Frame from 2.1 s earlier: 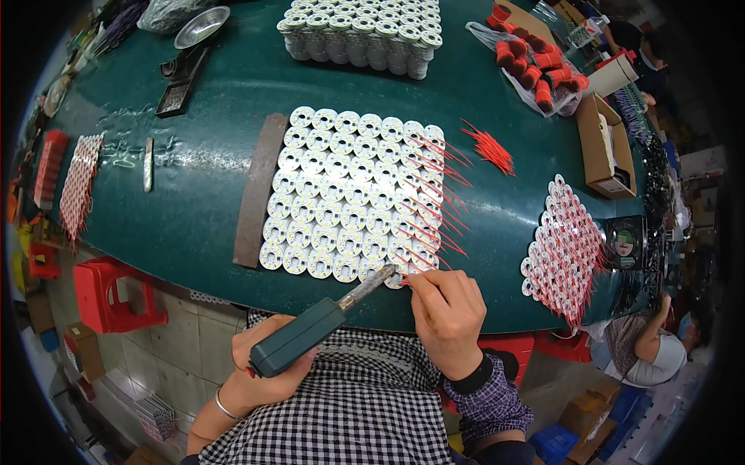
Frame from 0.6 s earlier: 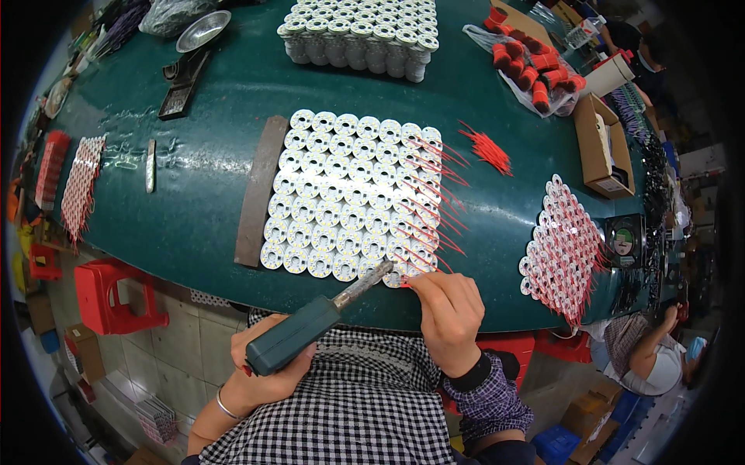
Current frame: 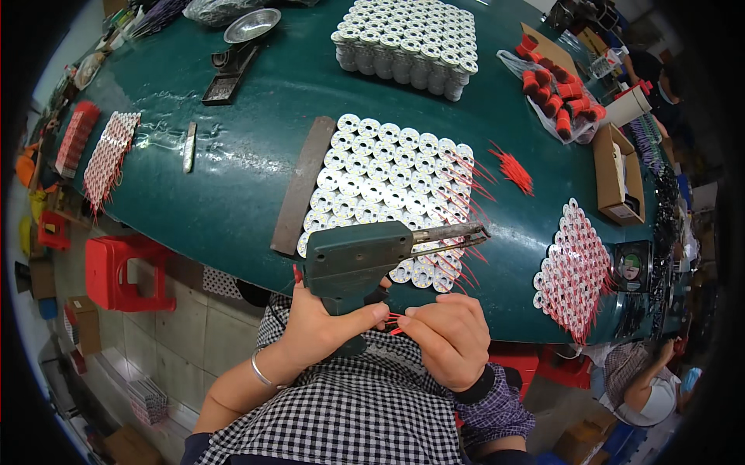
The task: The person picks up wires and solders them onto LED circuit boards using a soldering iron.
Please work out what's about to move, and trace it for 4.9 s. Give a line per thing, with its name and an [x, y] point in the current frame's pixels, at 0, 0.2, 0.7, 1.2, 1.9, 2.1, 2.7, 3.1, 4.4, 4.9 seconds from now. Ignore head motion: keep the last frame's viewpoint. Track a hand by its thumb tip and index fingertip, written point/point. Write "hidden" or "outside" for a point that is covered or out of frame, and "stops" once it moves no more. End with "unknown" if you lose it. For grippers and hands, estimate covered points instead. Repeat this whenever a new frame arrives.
green soldering gun: [370, 256] [342, 244] [346, 263] [374, 274] [341, 321] [344, 321] [325, 328] [324, 326] [311, 332] [320, 323]
small bunch of red wires: [396, 321] [398, 314] [409, 279] [420, 286] [429, 279] [428, 279] [427, 279] [424, 283] [421, 287] [408, 277]
left hand: [386, 310]/[381, 273] [363, 299]/[355, 261] [376, 306]/[368, 270] [394, 315]/[390, 282] [343, 346]/[338, 329] [344, 347]/[340, 328] [333, 349]/[331, 334] [330, 349]/[326, 332] [317, 357]/[314, 338] [322, 349]/[320, 330]
right hand: [410, 335]/[404, 317] [421, 323]/[418, 313] [421, 284]/[412, 272] [427, 289]/[431, 279] [442, 294]/[439, 278] [442, 294]/[438, 278] [441, 294]/[439, 277] [435, 297]/[433, 283] [432, 297]/[431, 284] [419, 287]/[419, 275]

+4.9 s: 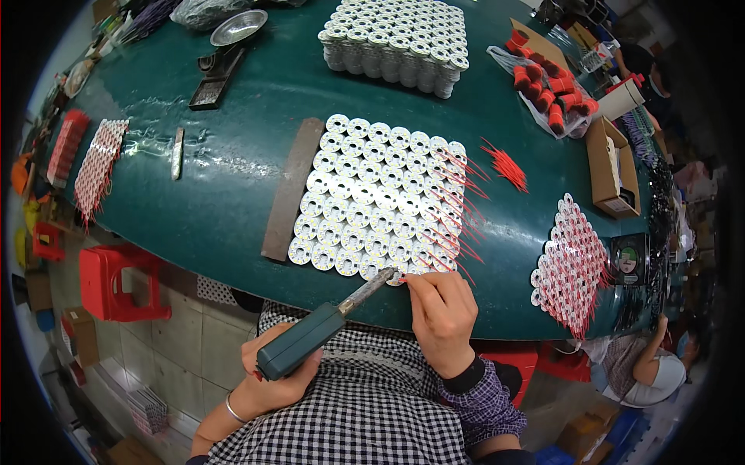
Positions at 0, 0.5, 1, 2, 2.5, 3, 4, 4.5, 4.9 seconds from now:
green soldering gun: [314, 329] [318, 325] [311, 327] [312, 328] [317, 325] [299, 328] [310, 335] [285, 333] [305, 319]
small bunch of red wires: [403, 279] [404, 276] [404, 274] [403, 274] [402, 275] [404, 276] [394, 280] [398, 281] [398, 259]
left hand: [318, 355]/[315, 336] [320, 349]/[316, 334] [315, 353]/[311, 335] [316, 351]/[313, 338] [318, 347]/[317, 335] [311, 354]/[305, 334] [311, 358]/[305, 345] [300, 361]/[294, 340] [312, 345]/[306, 329]
right hand: [415, 289]/[413, 276] [415, 287]/[413, 274] [416, 287]/[415, 273] [415, 287]/[414, 274] [414, 286]/[414, 274] [415, 288]/[415, 275] [409, 294]/[405, 280] [409, 290]/[408, 278] [412, 273]/[409, 262]

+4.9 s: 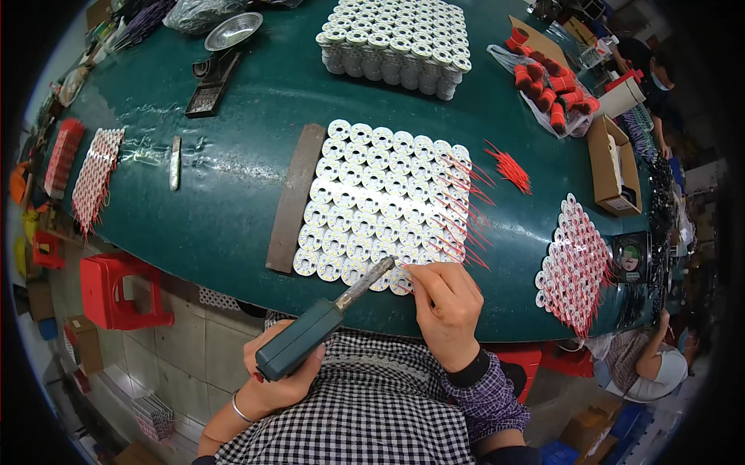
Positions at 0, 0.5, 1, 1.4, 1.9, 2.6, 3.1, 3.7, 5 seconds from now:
green soldering gun: [312, 328] [320, 323] [298, 332] [318, 319] [328, 316] [280, 312] [280, 303] [300, 307] [315, 293]
left hand: [320, 354]/[314, 338] [326, 344]/[320, 332] [311, 352]/[306, 336] [326, 346]/[321, 328] [332, 340]/[327, 326] [307, 337]/[295, 316] [304, 332]/[291, 303] [318, 333]/[309, 318] [329, 321]/[318, 302]

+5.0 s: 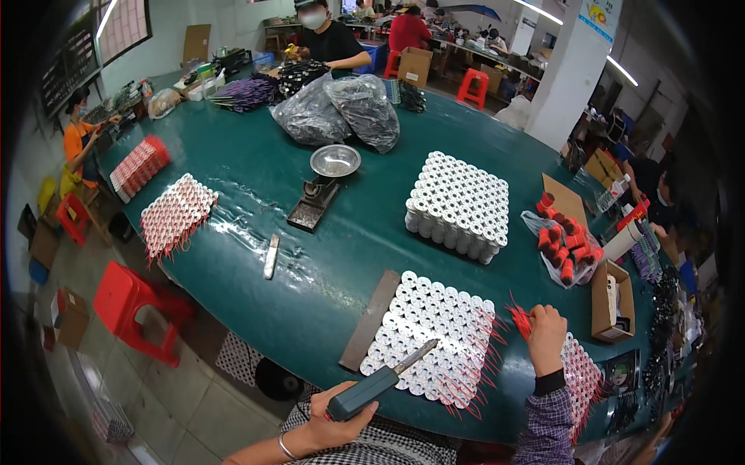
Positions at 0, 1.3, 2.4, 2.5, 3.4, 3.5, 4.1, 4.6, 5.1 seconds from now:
green soldering gun: [372, 387] [339, 376] [331, 315] [337, 315] [365, 310] [371, 306] [424, 318] stops
small bunch of red wires: hidden hidden [522, 326] [526, 329] [518, 318] [502, 318] [468, 309] stops
left hand: [377, 408]/[374, 394] [348, 397]/[343, 380] [351, 348]/[342, 314] [355, 347]/[345, 313] [380, 344]/[368, 304] [387, 344]/[379, 308] [422, 341]/[420, 332] stops
right hand: [533, 319]/[533, 317] [526, 322]/[525, 326] [530, 339]/[530, 341] [530, 341]/[531, 342] [518, 340]/[518, 336] [510, 333]/[509, 326] [477, 320]/[475, 308] stops

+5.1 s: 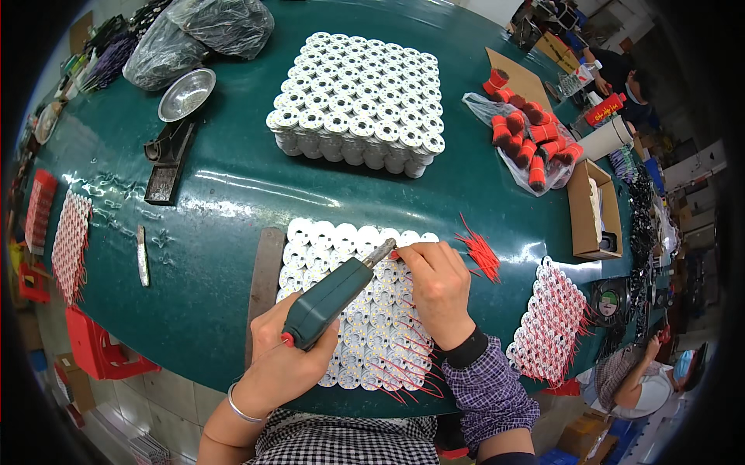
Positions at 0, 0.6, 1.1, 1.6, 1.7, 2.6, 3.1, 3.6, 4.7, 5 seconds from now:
green soldering gun: [335, 294] [317, 299] [325, 301] [306, 305] [302, 307] [324, 318] [303, 322] [303, 325] [293, 333] [297, 336]
small bunch of red wires: [396, 255] [393, 259] [388, 258] [389, 257] [388, 259] [394, 274] [393, 274] [390, 278] [386, 278] [392, 295]
left hand: [333, 323]/[328, 315] [322, 329]/[315, 317] [324, 330]/[317, 324] [316, 336]/[309, 324] [315, 338]/[306, 327] [325, 346]/[316, 337] [314, 349]/[304, 336] [313, 354]/[303, 342] [310, 360]/[298, 347] [312, 364]/[300, 353]
right hand: [410, 266]/[405, 250] [409, 271]/[405, 254] [405, 272]/[399, 254] [404, 272]/[399, 254] [405, 271]/[401, 256] [408, 288]/[405, 270] [407, 287]/[405, 271] [408, 293]/[402, 276] [401, 293]/[397, 276] [408, 308]/[404, 293]

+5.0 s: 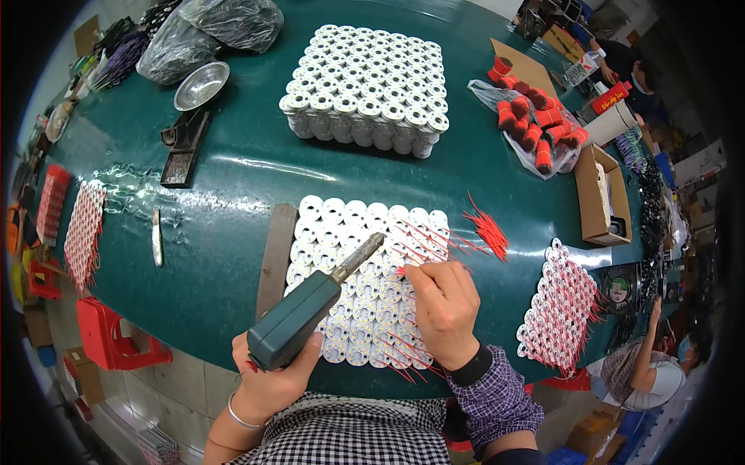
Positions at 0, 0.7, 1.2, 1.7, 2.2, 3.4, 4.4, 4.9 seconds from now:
green soldering gun: [306, 308] [330, 317] [313, 322] [317, 324] [322, 325] [315, 334] [318, 342] [317, 343]
small bunch of red wires: [402, 271] [399, 272] [400, 271] [391, 279] [391, 280] [402, 293] stops
left hand: [321, 337]/[309, 326] [331, 343]/[323, 335] [324, 347]/[317, 330] [321, 350]/[314, 337] [323, 351]/[314, 345] [320, 357]/[316, 344] [321, 366]/[316, 357] [322, 367]/[315, 354]
right hand: [417, 284]/[413, 269] [416, 286]/[410, 269] [417, 284]/[411, 269] [411, 292]/[403, 278] [410, 290]/[402, 278] [417, 304]/[411, 291] [413, 308]/[407, 290] [412, 309]/[407, 294]

